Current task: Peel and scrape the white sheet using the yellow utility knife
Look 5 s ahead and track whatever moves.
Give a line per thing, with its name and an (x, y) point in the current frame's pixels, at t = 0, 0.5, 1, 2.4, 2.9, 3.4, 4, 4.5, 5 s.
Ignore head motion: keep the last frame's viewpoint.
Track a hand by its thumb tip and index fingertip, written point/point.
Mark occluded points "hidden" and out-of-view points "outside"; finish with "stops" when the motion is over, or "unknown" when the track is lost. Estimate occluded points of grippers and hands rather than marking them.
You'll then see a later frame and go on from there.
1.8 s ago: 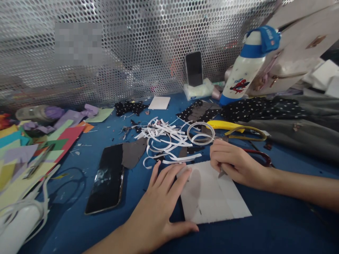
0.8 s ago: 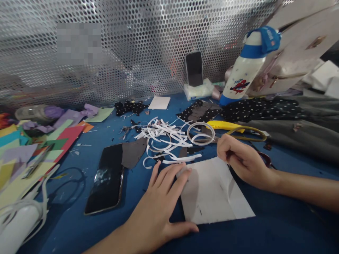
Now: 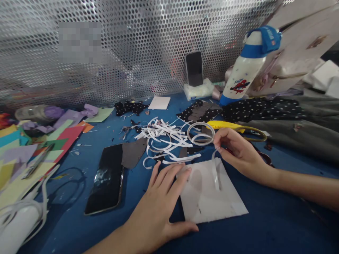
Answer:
white tape backing strip: (215, 171) (217, 174) (215, 175) (200, 164) (197, 134) stops
right hand: (218, 148)/(216, 146) (215, 155)/(210, 163) (214, 156)/(212, 162) (223, 167)/(213, 170) (218, 157)/(202, 159) (220, 161)/(202, 160) (219, 161)/(202, 163) stops

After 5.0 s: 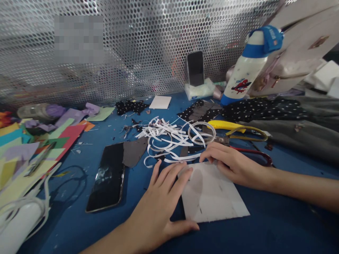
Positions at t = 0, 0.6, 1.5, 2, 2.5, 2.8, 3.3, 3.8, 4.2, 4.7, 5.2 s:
white square sheet: (212, 192) (212, 192) (212, 192) (212, 192) (212, 192) (212, 192) (212, 192) (212, 192) (212, 192) (211, 190) (207, 186)
left hand: (201, 232)/(194, 171) (198, 224)/(194, 172) (198, 223)/(194, 171) (198, 223)/(194, 172) (202, 228)/(194, 171) (199, 224)/(194, 172) (198, 223)/(194, 171) (198, 223)/(194, 171) (201, 227)/(194, 172) stops
right hand: (220, 161)/(202, 164) (217, 160)/(198, 162) (217, 159)/(198, 160) (217, 158)/(198, 159) (217, 158)/(198, 158) (218, 158)/(199, 159) (217, 158)/(199, 160) (218, 158)/(200, 160) (218, 159)/(199, 161) (217, 158)/(200, 159) (210, 156)/(200, 157)

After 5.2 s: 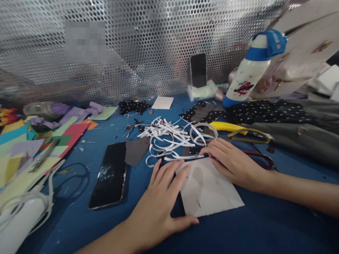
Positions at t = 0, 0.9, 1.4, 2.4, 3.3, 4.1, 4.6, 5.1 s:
white square sheet: (209, 187) (209, 187) (209, 187) (209, 187) (212, 186) (215, 196) (217, 202) (216, 201)
white tape backing strip: hidden hidden hidden hidden (234, 165) (221, 164) (216, 155) (211, 158)
left hand: (201, 226)/(192, 168) (202, 225)/(193, 168) (201, 225)/(193, 168) (200, 225)/(192, 168) (197, 222)/(193, 169) (205, 241)/(199, 173) (205, 250)/(201, 175) (205, 250)/(200, 176)
right hand: (212, 157)/(202, 157) (212, 159)/(202, 158) (212, 157)/(202, 158) (211, 154)/(202, 157) (235, 153)/(235, 152) (227, 137)/(228, 138) (222, 135)/(224, 137) (219, 145)/(218, 148)

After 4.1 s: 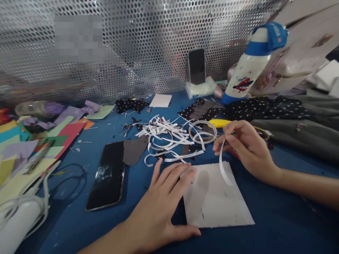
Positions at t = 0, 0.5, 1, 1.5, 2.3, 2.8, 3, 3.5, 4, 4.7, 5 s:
white square sheet: (215, 195) (217, 200) (216, 199) (216, 199) (216, 198) (208, 186) stops
white tape backing strip: (221, 162) (215, 153) (210, 156) (202, 174) (203, 136) (186, 154) stops
left hand: (205, 240)/(198, 172) (206, 249)/(200, 174) (206, 250)/(200, 175) (206, 249)/(199, 174) (205, 246)/(199, 173) (199, 226)/(190, 166) (199, 226)/(190, 167) (200, 227)/(191, 167) (202, 229)/(192, 168) unknown
right hand: (227, 134)/(228, 135) (222, 133)/(223, 134) (218, 143)/(218, 146) (217, 158)/(209, 168) (217, 145)/(207, 142) (212, 154)/(199, 144) (215, 154)/(200, 148) (220, 157)/(201, 152) stops

